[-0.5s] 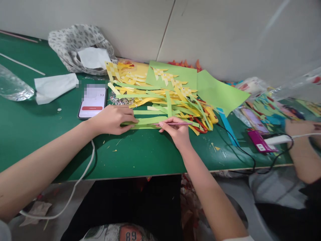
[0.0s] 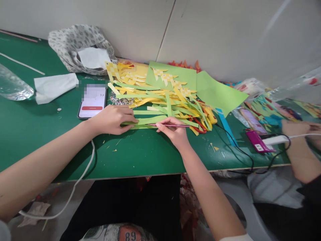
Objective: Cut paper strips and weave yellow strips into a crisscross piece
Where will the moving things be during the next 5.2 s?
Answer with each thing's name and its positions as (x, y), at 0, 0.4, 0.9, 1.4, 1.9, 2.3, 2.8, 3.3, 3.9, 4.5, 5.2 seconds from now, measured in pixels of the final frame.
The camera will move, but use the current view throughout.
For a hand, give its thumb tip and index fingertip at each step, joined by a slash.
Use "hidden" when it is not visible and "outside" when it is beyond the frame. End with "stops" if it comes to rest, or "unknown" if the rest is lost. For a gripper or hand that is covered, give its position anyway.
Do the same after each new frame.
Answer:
pink craft knife: (170, 125) (173, 124) (174, 124) (173, 124) (169, 122) (172, 122) (172, 122) (172, 122) (174, 122) (172, 122) (176, 122)
right hand: (157, 124)/(159, 125) (159, 123)/(162, 125) (161, 122)/(165, 124) (159, 123)/(163, 125) (155, 122)/(158, 124) (159, 121)/(162, 123) (158, 121)/(161, 124) (158, 122)/(161, 123) (162, 122)/(165, 124) (160, 122)/(162, 124) (163, 121)/(165, 123)

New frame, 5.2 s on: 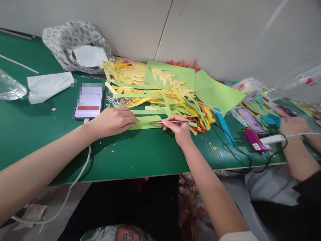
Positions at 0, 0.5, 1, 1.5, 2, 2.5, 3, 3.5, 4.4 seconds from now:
pink craft knife: (175, 121) (176, 121) (178, 121) (180, 121) (184, 121) (182, 121) (182, 121) (184, 120) (185, 120)
right hand: (161, 121)/(164, 123) (163, 121)/(165, 122) (165, 120)/(167, 122) (167, 120)/(169, 122) (172, 119)/(174, 122) (169, 119)/(172, 122) (169, 119)/(171, 122) (170, 119)/(173, 122) (173, 119)/(176, 122)

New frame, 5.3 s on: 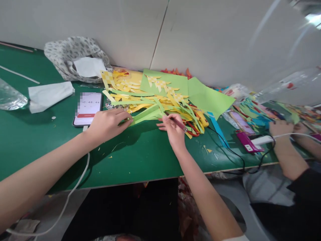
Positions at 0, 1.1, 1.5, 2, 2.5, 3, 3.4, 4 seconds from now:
pink craft knife: (176, 122) (159, 120) (159, 120) (162, 121) (157, 123) (163, 124) (152, 125) (179, 118)
wide folded green paper strip: (143, 116) (144, 146) (143, 150) (142, 139) (139, 124) (135, 111) (127, 100) (134, 91)
narrow green paper offcut: hidden hidden hidden (142, 122) (144, 112) (150, 115) (141, 118) (169, 108)
left hand: (130, 119)/(129, 120) (139, 124)/(132, 129) (141, 130)/(131, 133) (137, 120)/(131, 124) (140, 125)/(135, 126) (136, 121)/(129, 130) (133, 115)/(127, 121) (136, 123)/(131, 125)
right hand: (163, 117)/(167, 118) (140, 121)/(150, 116) (140, 120)/(151, 115) (148, 115)/(156, 113) (141, 123)/(150, 119) (147, 116)/(156, 116) (137, 128)/(148, 120) (166, 109)/(178, 111)

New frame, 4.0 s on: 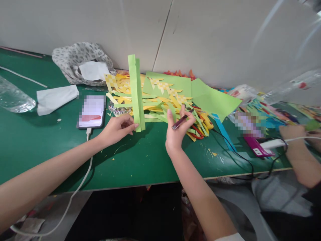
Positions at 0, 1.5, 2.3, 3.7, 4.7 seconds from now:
pink craft knife: (182, 120) (152, 135) (160, 125) (154, 126) (170, 121)
wide folded green paper strip: (136, 94) (139, 135) (147, 153) (142, 125) (151, 123)
left hand: (138, 125)/(133, 128) (129, 111)/(127, 114) (138, 122)/(137, 125) (128, 107)/(122, 113) (133, 123)/(132, 118)
right hand: (169, 112)/(181, 114) (142, 140)/(146, 131) (143, 126)/(154, 119) (143, 122)/(149, 122) (167, 119)/(167, 116)

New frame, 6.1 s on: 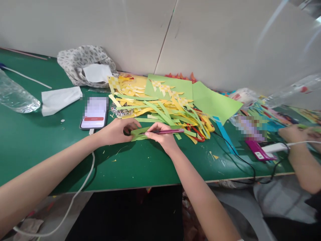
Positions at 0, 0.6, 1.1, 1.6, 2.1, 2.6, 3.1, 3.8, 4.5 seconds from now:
pink craft knife: (165, 132) (163, 128) (160, 131) (159, 132) (155, 133) stops
left hand: (132, 137)/(140, 128) (134, 136)/(140, 125) (131, 136)/(137, 126) (131, 136)/(137, 126) (131, 136)/(136, 127) (130, 135)/(134, 130) (130, 135)/(132, 131) stops
right hand: (144, 133)/(149, 133) (148, 123)/(153, 131) (143, 132)/(151, 134) (140, 132)/(148, 136) (138, 134)/(146, 136) stops

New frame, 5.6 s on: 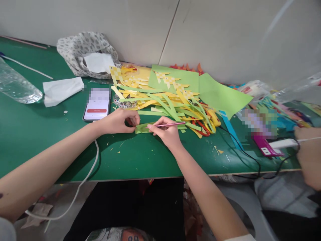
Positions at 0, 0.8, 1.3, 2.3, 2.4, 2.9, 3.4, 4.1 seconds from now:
pink craft knife: (166, 125) (167, 124) (169, 124) (165, 124) (163, 125) (168, 124) (168, 124) (176, 123)
wide folded green paper strip: (145, 129) (146, 128) (147, 128) (145, 128) (143, 129) (146, 128) (146, 128) (151, 127)
right hand: (147, 125)/(155, 128) (149, 124)/(156, 128) (150, 124)/(157, 128) (146, 124)/(154, 128) (145, 126)/(152, 128) (149, 124)/(156, 128) (149, 124)/(157, 128) (156, 124)/(163, 126)

